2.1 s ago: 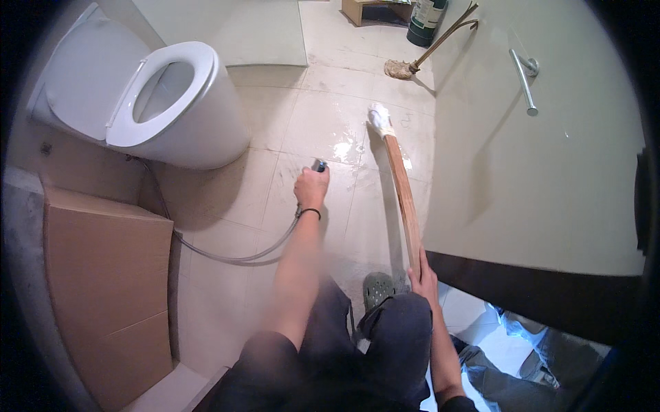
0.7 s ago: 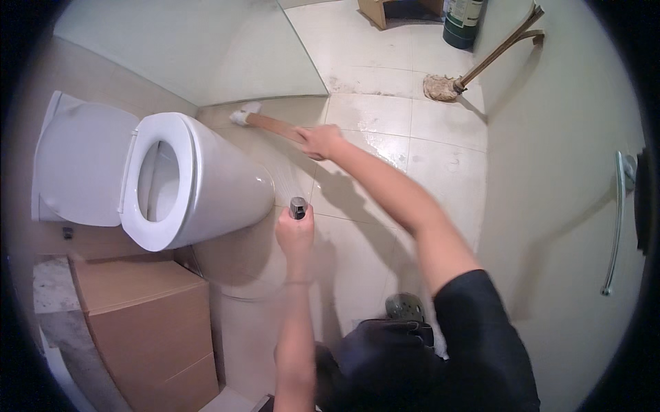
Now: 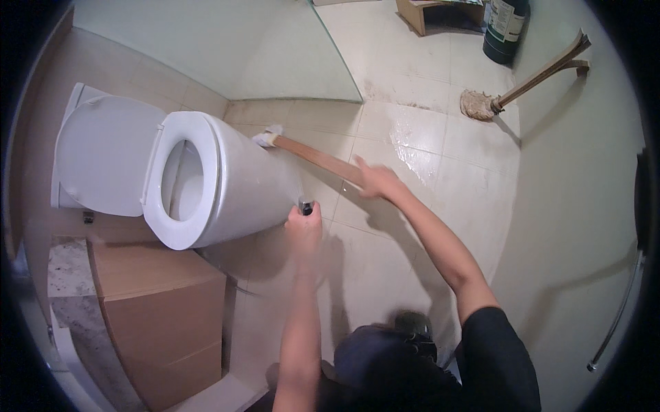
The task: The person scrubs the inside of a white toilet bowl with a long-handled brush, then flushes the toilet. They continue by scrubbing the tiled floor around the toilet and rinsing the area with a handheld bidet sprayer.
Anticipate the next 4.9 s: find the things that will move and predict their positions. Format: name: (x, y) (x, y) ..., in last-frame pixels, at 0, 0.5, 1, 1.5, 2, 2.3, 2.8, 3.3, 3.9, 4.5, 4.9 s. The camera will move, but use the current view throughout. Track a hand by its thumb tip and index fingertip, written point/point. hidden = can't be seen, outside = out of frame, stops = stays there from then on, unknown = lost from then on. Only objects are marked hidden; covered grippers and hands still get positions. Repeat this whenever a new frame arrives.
long wooden stick with white scrubbing head: (318, 158) (341, 153) (267, 112) (263, 138) (286, 116) (368, 147) (293, 133) (267, 140) (295, 119) (385, 196) (463, 267)
chrome handheld bidet sprayer with hose: (305, 208) (299, 172) (293, 188) (308, 184) (308, 188) (309, 202) (309, 223) (313, 233) (312, 242) (304, 274) (303, 285)
left hand: (312, 198)/(307, 211) (307, 163)/(299, 179) (301, 177)/(298, 193) (315, 175)/(309, 190) (316, 180)/(312, 192) (315, 196)/(312, 208) (317, 217)/(312, 230) (319, 228)/(312, 241) (317, 240)/(311, 252) (308, 274)/(303, 281) (310, 287)/(304, 291)
right hand: (363, 195)/(355, 163) (392, 196)/(394, 170) (292, 130)/(292, 118) (302, 147)/(292, 137) (331, 132)/(322, 117) (450, 173)/(431, 144) (350, 131)/(332, 123) (321, 145)/(304, 135) (342, 138)/(337, 117) (425, 274)/(440, 241) (463, 347)/(488, 327)

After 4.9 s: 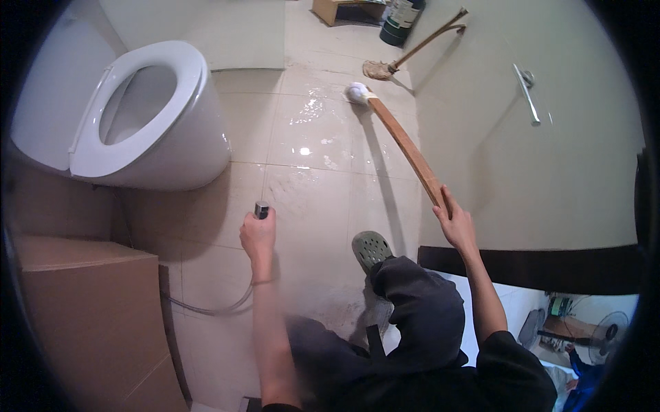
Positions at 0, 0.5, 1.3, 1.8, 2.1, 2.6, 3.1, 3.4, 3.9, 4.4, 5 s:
long wooden stick with white scrubbing head: (405, 142) (434, 147) (355, 145) (381, 122) (322, 114) (432, 152) (439, 271) (423, 208) (436, 240) (443, 302) (426, 276)
chrome handheld bidet sprayer with hose: (261, 211) (293, 225) (310, 236) (302, 234) (307, 235) (309, 233) (307, 230) (329, 248) (366, 263) (364, 262) (346, 249)
left hand: (271, 208)/(262, 221) (301, 226)/(285, 233) (318, 236)/(300, 241) (312, 236)/(294, 239) (316, 237)/(297, 240) (316, 235)/(299, 240) (316, 234)/(297, 236) (336, 254)/(317, 254) (373, 269)/(354, 265) (370, 267)/(352, 263) (355, 254)/(335, 253)
right hand: (437, 207)/(445, 185) (443, 197)/(451, 180) (399, 197)/(402, 173) (401, 166)/(405, 147) (363, 155)/(364, 133) (443, 201)/(453, 185) (444, 339)/(459, 317) (425, 276)/(440, 254) (450, 314)/(460, 288) (452, 375)/(467, 351) (439, 344)/(450, 317)

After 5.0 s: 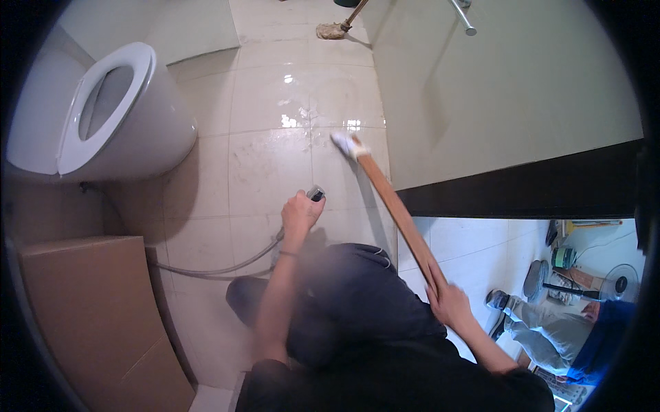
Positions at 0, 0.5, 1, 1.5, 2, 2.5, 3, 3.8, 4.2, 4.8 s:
long wooden stick with white scrubbing head: (399, 212) (389, 184) (369, 187) (341, 161) (378, 160) (379, 168) (284, 90) (232, 110) (269, 184) (277, 194)
chrome handheld bidet sprayer with hose: (315, 196) (299, 200) (282, 205) (275, 209) (338, 187) (268, 120) (274, 116) (243, 181) (244, 207) (225, 204)
left hand: (323, 199)/(305, 202) (307, 202)/(291, 207) (290, 206)/(276, 213) (285, 209)/(270, 216) (335, 188)/(325, 192) (276, 120)/(261, 132) (282, 116)/(268, 129) (250, 178)/(241, 192) (251, 204)/(242, 215) (234, 201)/(226, 213)
right hand: (426, 285)/(433, 254) (423, 254)/(427, 222) (420, 258)/(418, 227) (389, 228)/(385, 197) (427, 237)/(429, 211) (433, 243)/(433, 215) (323, 129)/(320, 107) (284, 140)/(265, 117) (354, 230)/(329, 202) (363, 226)/(341, 200)

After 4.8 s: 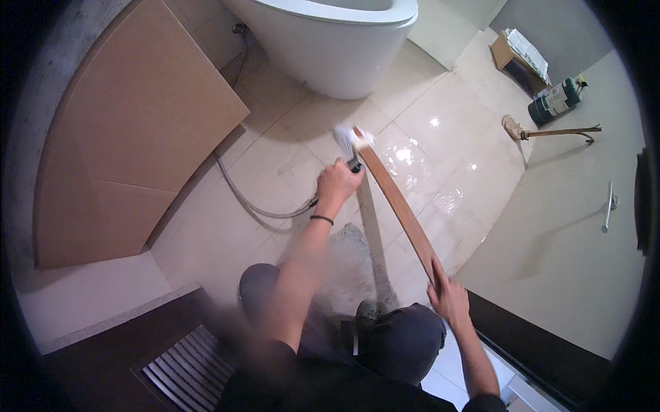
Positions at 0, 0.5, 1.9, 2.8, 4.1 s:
long wooden stick with white scrubbing head: (398, 202) (345, 136) (396, 152) (371, 162) (425, 258)
chrome handheld bidet sprayer with hose: (353, 166) (329, 156) (321, 142) (329, 161) (324, 168)
left hand: (364, 172)/(345, 172) (339, 161)/(321, 162) (333, 146)/(315, 152) (338, 164)/(317, 172) (332, 173)/(313, 177)
right hand: (429, 286)/(436, 253) (377, 185)/(376, 156) (432, 244)/(439, 214) (409, 216)/(407, 189) (439, 341)/(455, 316)

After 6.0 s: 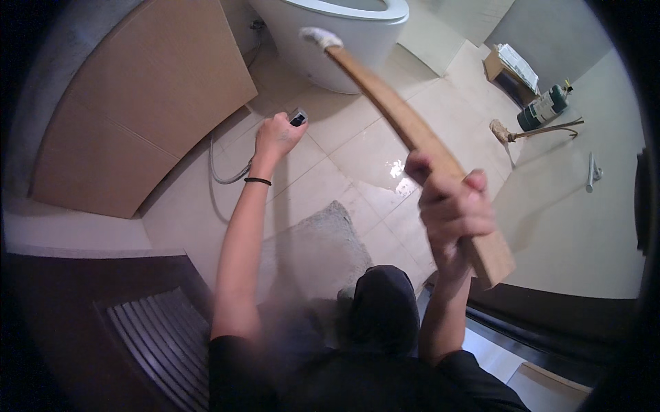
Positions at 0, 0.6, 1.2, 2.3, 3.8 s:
long wooden stick with white scrubbing head: (404, 117) (434, 106) (418, 97) (399, 236) (337, 130)
chrome handheld bidet sprayer with hose: (296, 118) (291, 120) (295, 124) (347, 187) (307, 131)
left hand: (305, 122)/(287, 129) (300, 121)/(281, 131) (304, 127)/(285, 134) (351, 192)/(337, 188) (314, 134)/(301, 141)
right hand: (474, 185)/(437, 162) (511, 158)/(483, 140) (489, 120)/(468, 116) (428, 334)/(434, 296) (374, 178)/(370, 149)

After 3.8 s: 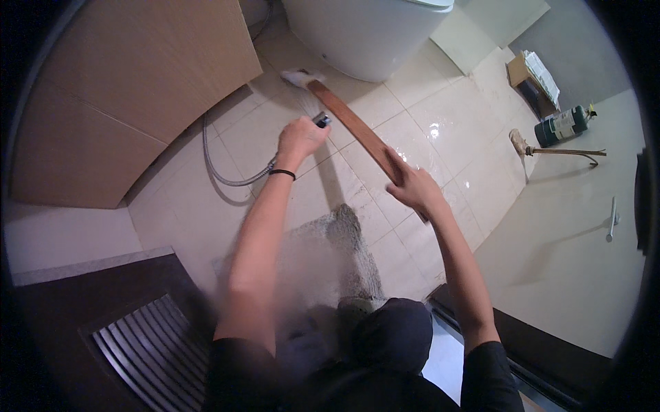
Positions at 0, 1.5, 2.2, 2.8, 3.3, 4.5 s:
long wooden stick with white scrubbing head: (357, 126) (344, 160) (292, 190) (305, 241) (315, 254) (239, 269)
chrome handheld bidet sprayer with hose: (320, 122) (266, 189) (251, 175) (278, 187) (281, 189) (314, 187)
left hand: (328, 126)/(311, 132) (271, 191)/(255, 189) (258, 182)/(241, 182) (285, 193)/(266, 193) (286, 197)/(266, 194) (315, 203)/(299, 193)
right hand: (394, 188)/(393, 153) (399, 247)/(403, 204) (344, 257)/(337, 222) (366, 297)/(352, 260) (374, 302)/(358, 269) (332, 313)/(303, 291)

